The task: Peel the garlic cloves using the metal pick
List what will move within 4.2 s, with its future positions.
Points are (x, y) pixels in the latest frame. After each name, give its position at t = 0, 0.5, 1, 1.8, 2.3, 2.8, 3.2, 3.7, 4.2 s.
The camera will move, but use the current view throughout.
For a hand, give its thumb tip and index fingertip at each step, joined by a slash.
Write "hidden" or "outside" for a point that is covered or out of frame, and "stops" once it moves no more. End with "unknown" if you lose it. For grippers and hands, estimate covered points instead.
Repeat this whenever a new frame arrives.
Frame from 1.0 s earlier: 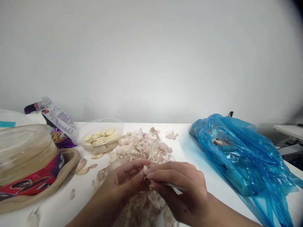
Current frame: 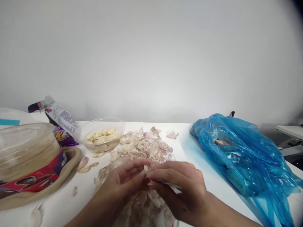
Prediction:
garlic clove: (146, 169) (146, 169) (146, 170) (144, 170) (141, 170) (139, 166) (139, 167) (135, 165) (135, 166)
metal pick (tweezers): (168, 183) (166, 184) (167, 192) (182, 175) (179, 174) (176, 177) (174, 184) (172, 186) (167, 182)
left hand: (151, 172)/(153, 164) (151, 173)/(153, 164) (152, 170)/(153, 162) (149, 170)/(149, 160) (148, 168)/(145, 174) (142, 163)/(145, 162) (139, 163)/(145, 161) (138, 162)/(141, 160) (137, 164)/(142, 159)
right hand: (154, 188)/(146, 183) (154, 186)/(146, 183) (156, 190)/(145, 188) (168, 173)/(161, 171) (166, 172)/(160, 171) (163, 178)/(157, 174) (162, 183)/(154, 183) (163, 182)/(153, 181) (159, 178)/(150, 178)

